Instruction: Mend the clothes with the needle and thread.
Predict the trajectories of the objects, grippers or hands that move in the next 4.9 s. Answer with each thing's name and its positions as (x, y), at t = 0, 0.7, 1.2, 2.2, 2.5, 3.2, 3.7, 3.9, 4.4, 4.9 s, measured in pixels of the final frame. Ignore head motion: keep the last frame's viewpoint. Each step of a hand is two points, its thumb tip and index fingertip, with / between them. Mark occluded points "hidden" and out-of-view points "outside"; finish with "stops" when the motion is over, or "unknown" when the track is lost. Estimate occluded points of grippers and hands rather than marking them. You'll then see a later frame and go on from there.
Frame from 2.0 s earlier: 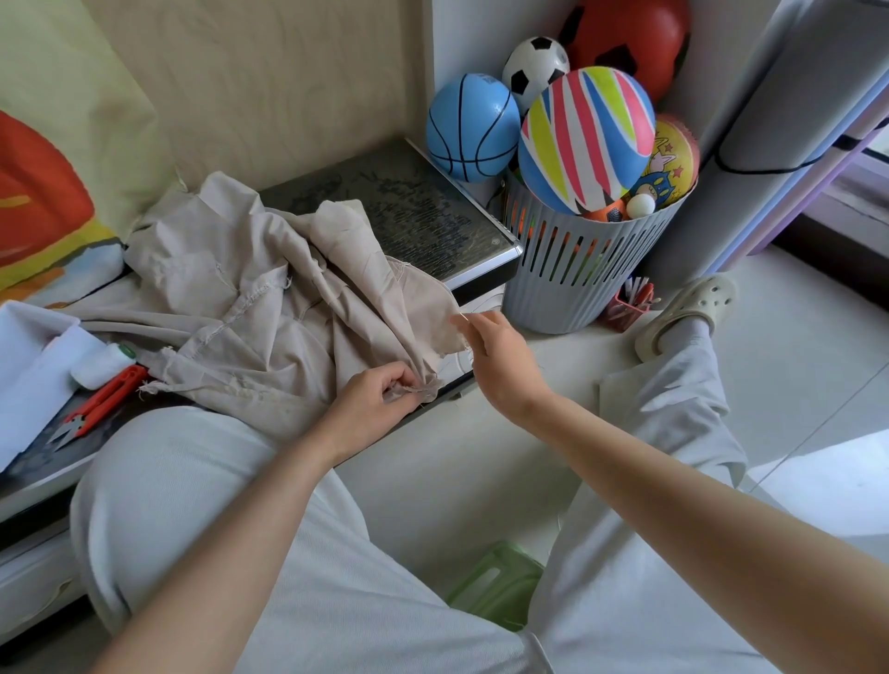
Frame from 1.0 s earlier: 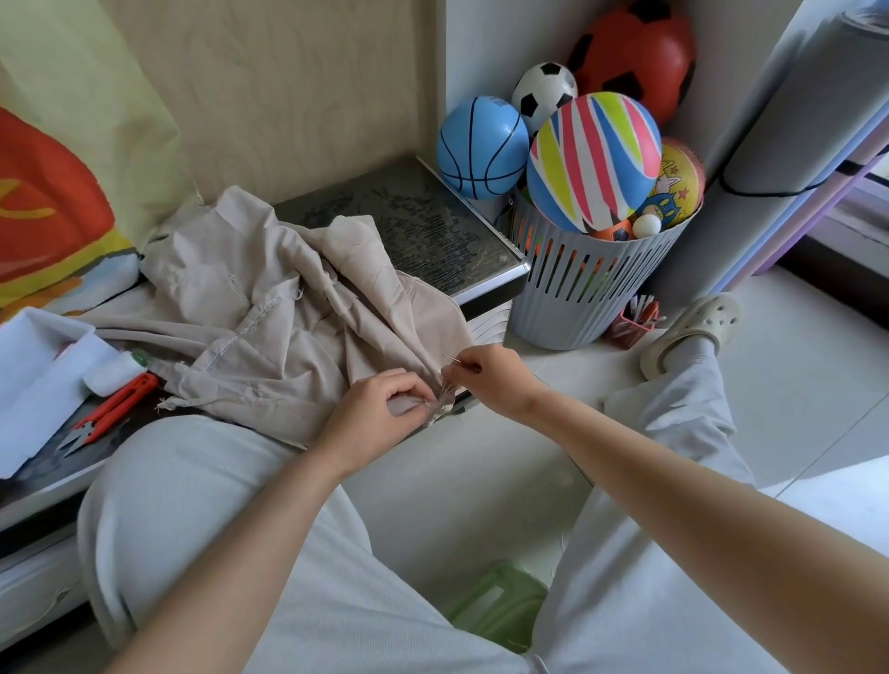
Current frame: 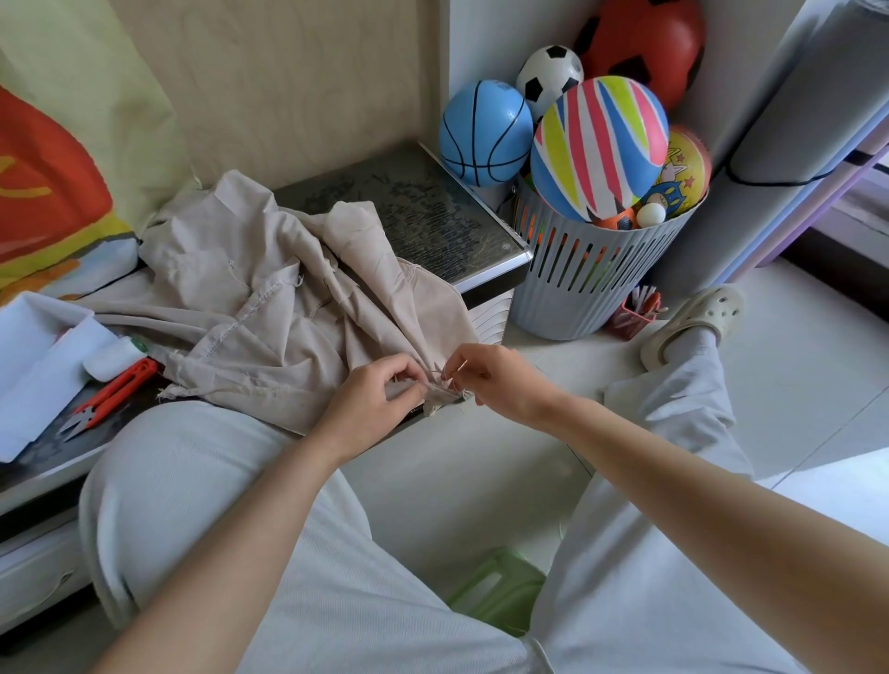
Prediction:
sewing needle with white thread: (456, 371) (446, 382) (438, 380) (428, 365) (427, 363) (414, 365) (415, 362) (443, 354) (482, 381) (453, 374)
left hand: (428, 384)/(426, 388) (415, 376)/(416, 385) (415, 372)/(413, 382) (418, 361)/(421, 368) (415, 363)/(421, 369) (411, 356)/(421, 367) (409, 355)/(413, 366) (406, 354)/(409, 360) (408, 356)/(411, 362) (412, 359)/(415, 365)
right hand: (461, 372)/(445, 378) (465, 379)/(446, 386) (461, 382)/(443, 390) (428, 371)/(434, 376) (424, 373)/(421, 368) (421, 389)/(414, 361) (420, 358)/(421, 367) (449, 369)/(452, 382) (479, 385)/(502, 400) (433, 390)/(439, 402)

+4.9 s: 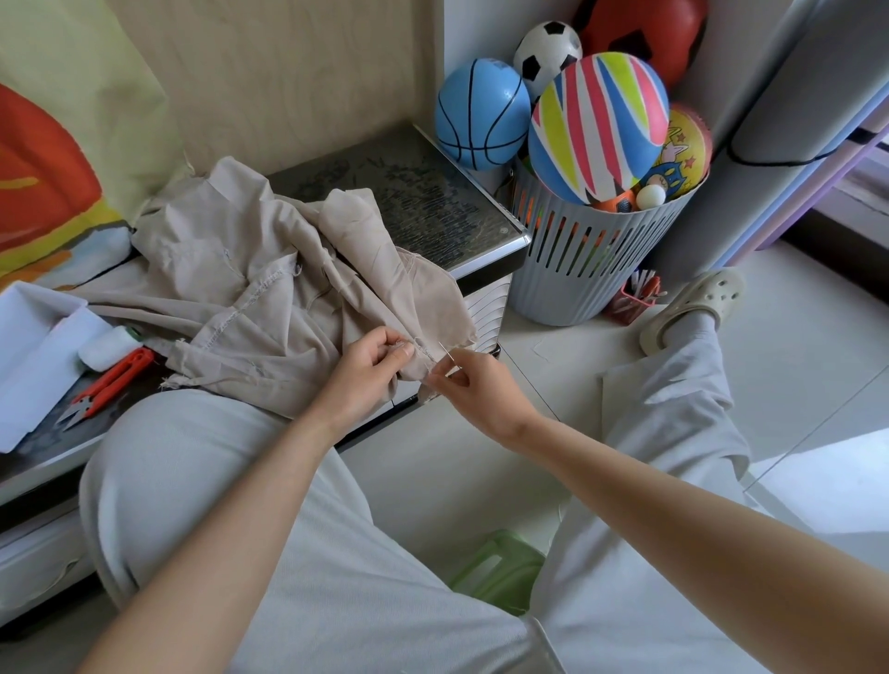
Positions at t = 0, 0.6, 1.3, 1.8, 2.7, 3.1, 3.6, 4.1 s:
sewing needle with white thread: (451, 360) (487, 383) (438, 389) (472, 458) (427, 394) (459, 353) (431, 349) (432, 344)
left hand: (410, 345)/(413, 351) (409, 347)/(413, 351) (409, 344)/(413, 351) (406, 341)/(410, 349) (407, 340)/(409, 350) (411, 346)/(414, 351) (420, 354)/(424, 359) (430, 356)/(427, 362)
right hand: (431, 375)/(437, 388) (473, 382)/(474, 393) (431, 392)/(441, 406) (476, 462)/(477, 463) (431, 399)/(439, 411) (456, 358)/(454, 383) (440, 341)/(437, 366) (442, 336)/(434, 358)

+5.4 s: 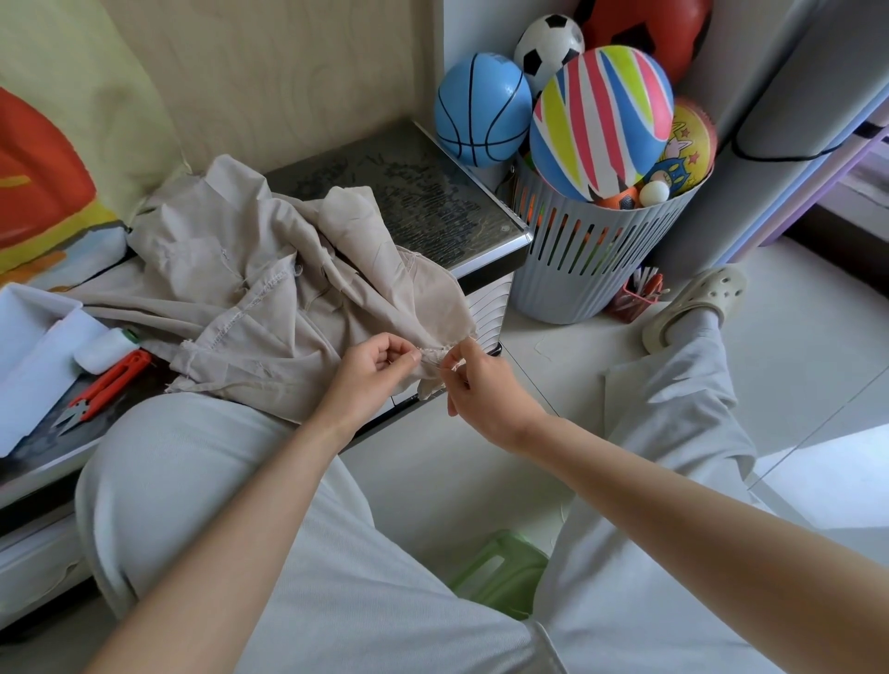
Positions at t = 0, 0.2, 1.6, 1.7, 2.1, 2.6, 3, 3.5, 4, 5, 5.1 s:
sewing needle with white thread: (450, 364) (448, 363) (432, 346) (431, 345) (433, 347) (436, 346) (482, 279) (475, 367) (491, 328) (481, 326) (472, 344)
left hand: (416, 353)/(418, 356) (421, 356)/(420, 359) (422, 352)/(419, 357) (423, 349)/(419, 355) (432, 355)/(433, 360) (441, 368)/(445, 362) (432, 381)/(445, 375) (441, 376)/(442, 378) (431, 381)/(438, 380) stops
right hand: (448, 366)/(445, 368) (443, 363)/(443, 363) (431, 350)/(430, 343) (427, 344)/(430, 345) (438, 353)/(429, 339) (437, 330)/(428, 346) (482, 300)/(459, 306) (465, 373)/(468, 398) (495, 317)/(486, 334) (484, 315)/(467, 333) (468, 339)/(461, 360)

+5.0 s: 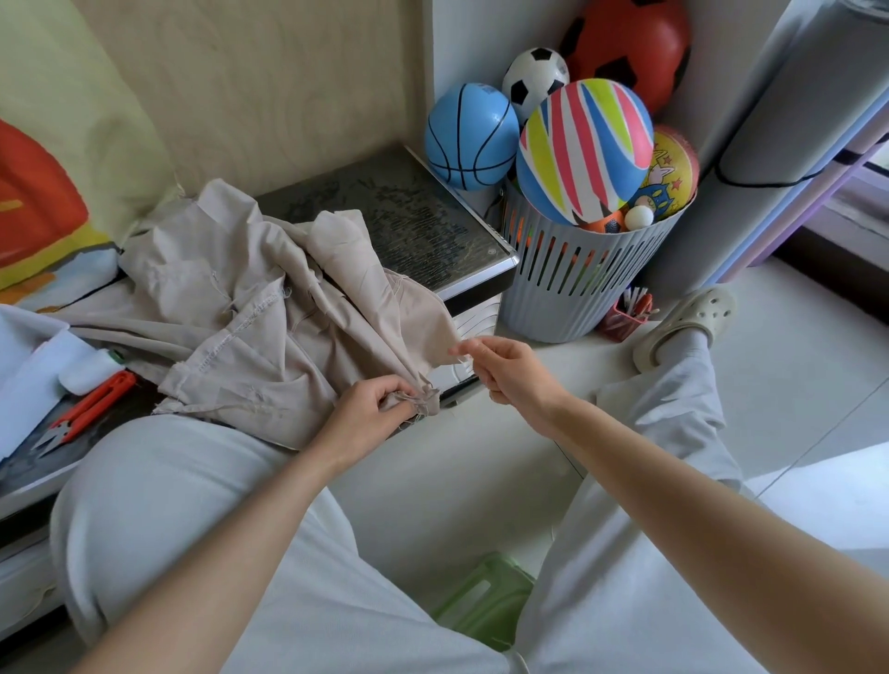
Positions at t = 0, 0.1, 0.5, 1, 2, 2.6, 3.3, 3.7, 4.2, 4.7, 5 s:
sewing needle with white thread: (464, 349) (456, 366) (480, 354) (465, 385) (455, 388) (443, 339) (435, 385) (431, 390) stops
left hand: (419, 405)/(424, 404) (418, 404)/(427, 402) (418, 405)/(421, 407) (415, 406)/(423, 405) (416, 402)/(418, 401) (427, 414)/(426, 416) (419, 399)/(415, 406) (414, 397)/(414, 404) (406, 385)/(409, 393) stops
right hand: (467, 338)/(451, 356) (452, 362)/(445, 382) (477, 351)/(466, 367) (447, 404)/(456, 421) (447, 401)/(447, 421) (429, 332)/(420, 350) (439, 366)/(429, 390) (444, 384)/(430, 401) (447, 395)/(436, 395) stops

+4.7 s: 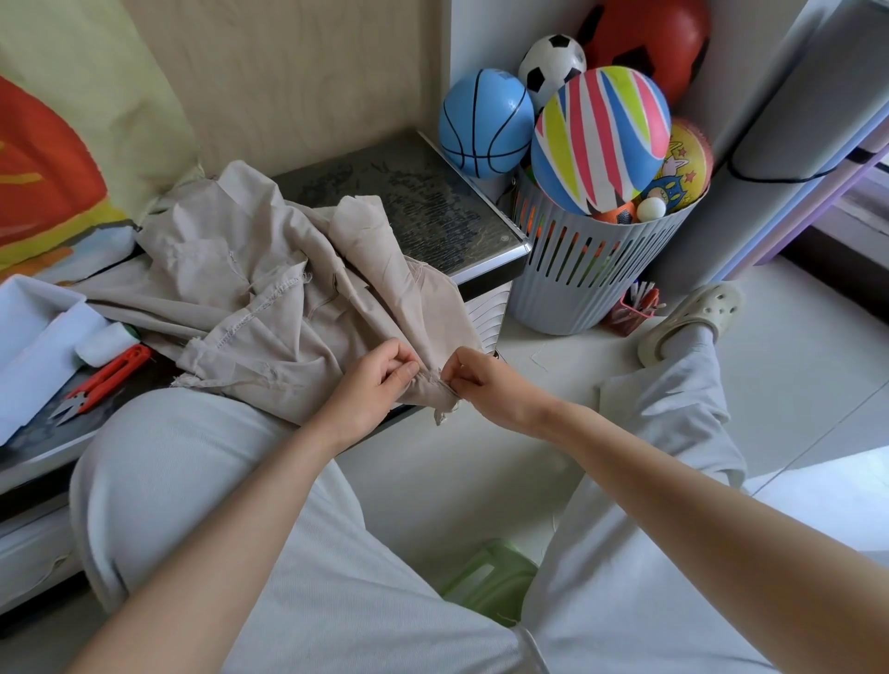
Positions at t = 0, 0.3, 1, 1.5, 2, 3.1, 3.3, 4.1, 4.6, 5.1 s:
sewing needle with white thread: (440, 375) (439, 373) (431, 371) (425, 353) (426, 354) (458, 372) (488, 409) (431, 369) (477, 387) (433, 362)
left hand: (416, 363)/(418, 373) (416, 362)/(416, 371) (420, 365)/(427, 373) (416, 353)/(424, 360) (413, 354)/(424, 357) (398, 346)/(401, 354) (394, 345)/(397, 352) (404, 348)/(406, 358) (404, 349)/(405, 356) (408, 350)/(411, 359)
right hand: (458, 380)/(444, 382) (458, 377)/(444, 380) (444, 385)/(437, 387) (431, 365)/(428, 366) (426, 361)/(421, 366) (456, 376)/(458, 398) (484, 408)/(499, 434) (426, 378)/(433, 392) (459, 403)/(465, 410) (429, 369)/(431, 382)

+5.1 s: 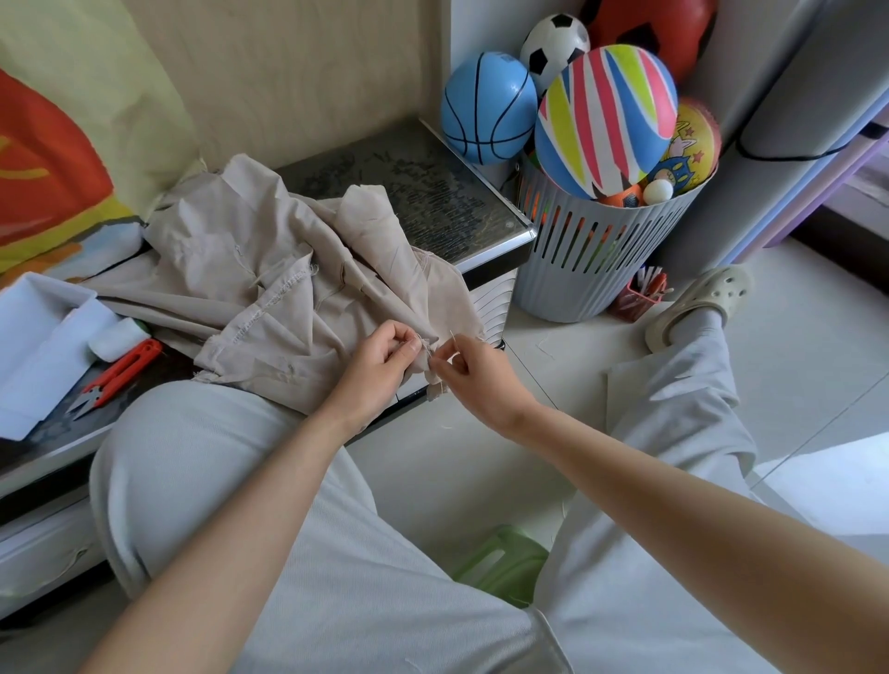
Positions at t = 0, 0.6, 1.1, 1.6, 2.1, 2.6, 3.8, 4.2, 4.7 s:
beige garment: (310, 285) (310, 287) (311, 286) (310, 285) (309, 288) (311, 290) (305, 264) stops
sewing needle with white thread: (440, 350) (467, 438) (469, 366) (454, 359) (438, 352) (467, 338) (409, 246) (414, 266) (408, 273)
left hand: (415, 339)/(419, 348) (408, 336)/(413, 344) (411, 336)/(414, 344) (409, 335)/(413, 343) (426, 341)/(427, 352) (435, 360)/(437, 364) (379, 266)/(381, 267) (375, 267)/(372, 270) (392, 281)/(393, 280)
right hand: (437, 357)/(439, 369) (462, 440)/(460, 444) (464, 378)/(461, 373) (435, 371)/(442, 383) (446, 363)/(443, 354) (461, 341)/(463, 347) (414, 246)/(399, 253) (410, 266)/(405, 276) (403, 267)/(406, 272)

